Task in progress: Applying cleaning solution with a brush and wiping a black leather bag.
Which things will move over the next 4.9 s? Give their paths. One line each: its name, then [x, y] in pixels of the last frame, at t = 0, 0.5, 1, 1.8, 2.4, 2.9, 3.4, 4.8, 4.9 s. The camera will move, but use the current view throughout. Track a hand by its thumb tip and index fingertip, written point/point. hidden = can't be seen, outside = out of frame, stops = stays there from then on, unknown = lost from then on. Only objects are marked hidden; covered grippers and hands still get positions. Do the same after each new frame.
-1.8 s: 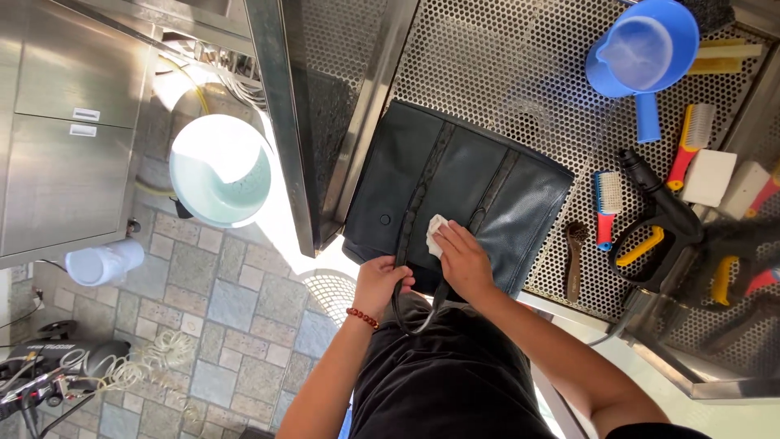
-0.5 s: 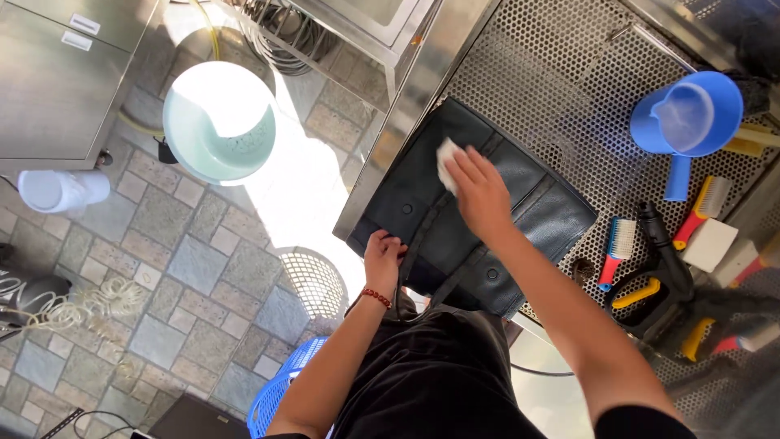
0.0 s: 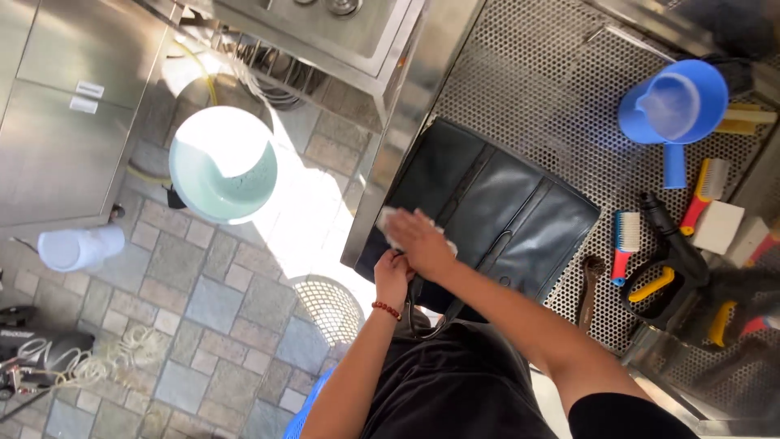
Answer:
white cloth: [396, 224] [538, 144] [492, 277] [660, 346] stops
blue brush with red handle: [624, 244] [624, 244] [624, 244] [624, 244] [624, 244] [624, 244] [624, 244] [724, 101] [760, 89]
left hand: [409, 254]/[409, 253] [409, 249]/[410, 250] [414, 244]/[413, 243] [438, 265]/[427, 252] [418, 242]/[413, 220] [408, 255]/[412, 227] [404, 236]/[407, 224] [431, 262]/[442, 259] [434, 262]/[446, 259]
right hand: [410, 234]/[394, 217] [518, 170]/[513, 141] [502, 281]/[487, 263] [621, 271]/[635, 262] [635, 253]/[665, 242] [424, 200]/[434, 167] [557, 233]/[580, 215] [735, 116]/[745, 103] [779, 100]/outside

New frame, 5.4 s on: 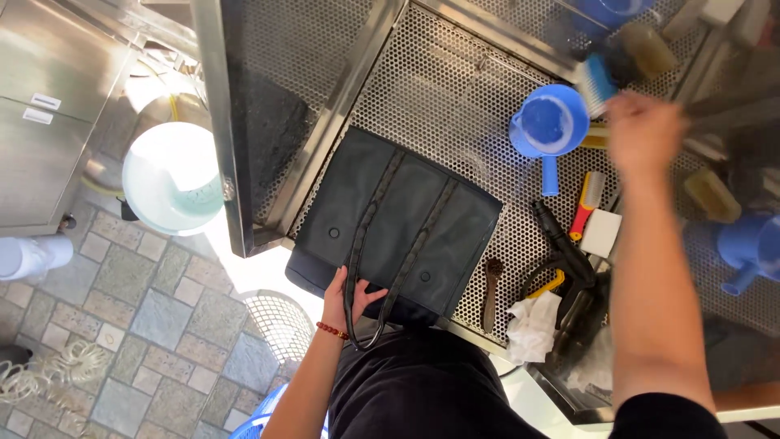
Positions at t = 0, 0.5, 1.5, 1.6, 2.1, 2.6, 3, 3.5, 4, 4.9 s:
blue brush with red handle: [600, 88] [665, 67] [424, 186] [411, 218] [431, 186] [443, 181] [421, 172] [432, 176] [420, 183] [406, 202]
left hand: [344, 262]/[359, 261] [345, 258]/[373, 247] [344, 251]/[375, 243] [341, 251]/[374, 242] [337, 255]/[371, 245] [338, 256]/[373, 246] stops
right hand: [613, 112]/[616, 109] [682, 83]/[659, 108] [425, 215]/[433, 194] [425, 218]/[435, 198] [432, 212]/[435, 190] [445, 193]/[452, 173] [428, 189]/[437, 172] [434, 186]/[441, 167] [431, 198]/[434, 178] [410, 220]/[409, 204]

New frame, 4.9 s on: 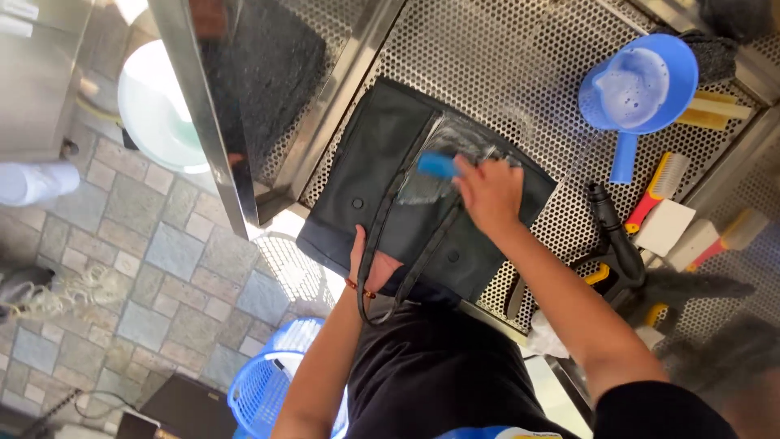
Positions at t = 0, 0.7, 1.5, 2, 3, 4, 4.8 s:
black leather bag: [424, 195] [419, 196] [405, 197] [384, 190] [380, 173] [406, 178] [425, 180]
blue brush with red handle: [444, 167] [424, 203] [386, 235] [387, 216] [410, 234] [419, 245] [466, 188]
left hand: [357, 223]/[396, 216] [373, 252]/[376, 253] [460, 284]/[450, 251] [456, 292]/[446, 267] [442, 303]/[431, 280] [414, 306]/[393, 303] [382, 271]/[364, 257]
right hand: [445, 190]/[447, 170] [429, 222]/[428, 202] [405, 244]/[415, 229] [396, 236]/[401, 214] [426, 230]/[408, 214] [431, 236]/[420, 227] [486, 190]/[494, 170]

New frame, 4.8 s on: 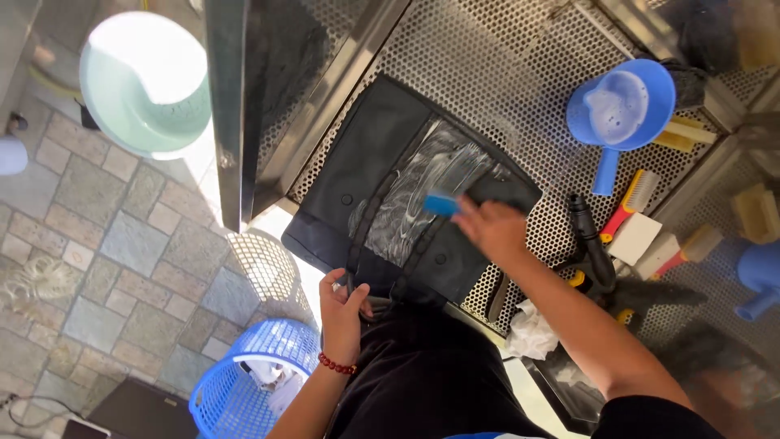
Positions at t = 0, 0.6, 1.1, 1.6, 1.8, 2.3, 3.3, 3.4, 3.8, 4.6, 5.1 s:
black leather bag: [408, 199] [396, 213] [407, 217] [411, 209] [413, 205] [419, 200] [420, 191] [423, 195] [422, 184] [415, 195] [440, 202]
blue brush with red handle: [446, 207] [461, 151] [451, 198] [446, 212] [488, 162] [429, 239] [448, 240] [437, 241] [435, 265] [486, 256] [438, 260]
left hand: [364, 287]/[346, 273] [345, 255]/[347, 250] [333, 243]/[356, 243] [348, 240]/[368, 241] [349, 242]/[371, 240] [328, 232]/[392, 216] [408, 246]/[418, 223] [429, 256]/[424, 224] [431, 260]/[423, 229] [367, 283]/[379, 274] [458, 214]/[462, 145]
right hand: [465, 210]/[473, 191] [458, 169]/[473, 149] [461, 207]/[475, 190] [458, 221]/[470, 202] [476, 190]/[489, 182] [433, 249]/[448, 228] [449, 257]/[461, 235] [440, 268]/[451, 241] [449, 263]/[460, 241] [481, 272]/[497, 254] [431, 275]/[443, 258]

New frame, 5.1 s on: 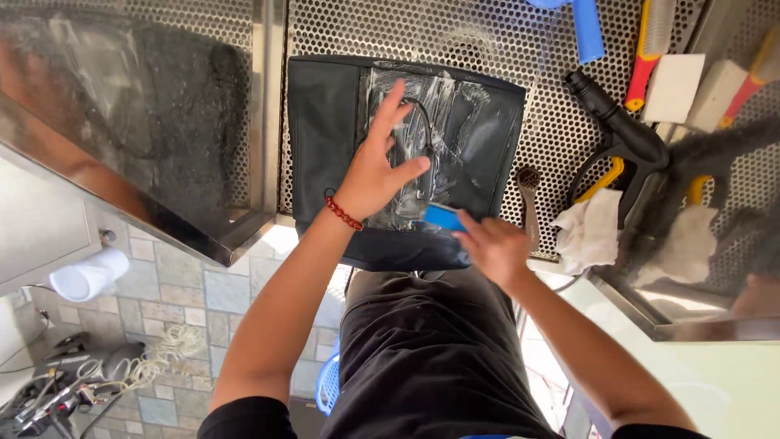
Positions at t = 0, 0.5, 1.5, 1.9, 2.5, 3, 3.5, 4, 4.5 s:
black leather bag: [405, 162] [403, 162] [405, 167] [396, 182] [390, 209] [385, 212] [391, 184] [390, 163] [393, 156]
blue brush with red handle: [448, 219] [422, 205] [455, 224] [434, 220] [403, 204] [427, 200] [487, 183] [398, 156] [387, 173]
left hand: [428, 167]/[404, 93] [428, 169]/[441, 118] [422, 178]/[433, 134] [360, 187]/[389, 137] [332, 198]/[380, 158] [332, 216]/[383, 175] [352, 294]/[356, 240] [379, 290]/[367, 255] [374, 293]/[360, 263]
right hand: [447, 237]/[452, 216] [447, 221]/[446, 205] [447, 239]/[455, 218] [421, 239]/[432, 218] [385, 224]/[404, 206] [407, 220]/[423, 200] [477, 203]/[490, 180] [416, 160]/[406, 154] [412, 160]/[409, 147]

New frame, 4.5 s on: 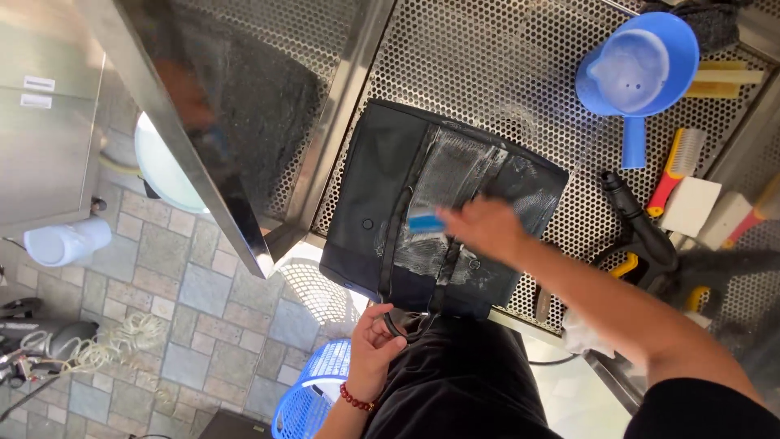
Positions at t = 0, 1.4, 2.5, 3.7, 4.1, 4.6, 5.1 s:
black leather bag: [441, 211] [443, 218] [447, 216] [461, 232] [452, 248] [447, 251] [436, 255]
blue brush with red handle: [430, 223] [502, 157] [501, 227] [474, 288] [479, 288] [435, 265] [439, 264]
left hand: [404, 341]/[392, 307] [412, 334]/[397, 317] [413, 328]/[398, 310] [422, 257]/[424, 231] [430, 224]/[449, 180] [424, 241]/[468, 206] [432, 237]/[479, 213]
right hand: [457, 216]/[456, 203] [506, 189]/[508, 179] [506, 233]/[523, 211] [481, 300]/[495, 283] [478, 299]/[485, 281] [431, 280]/[449, 267] [425, 278]/[447, 265]

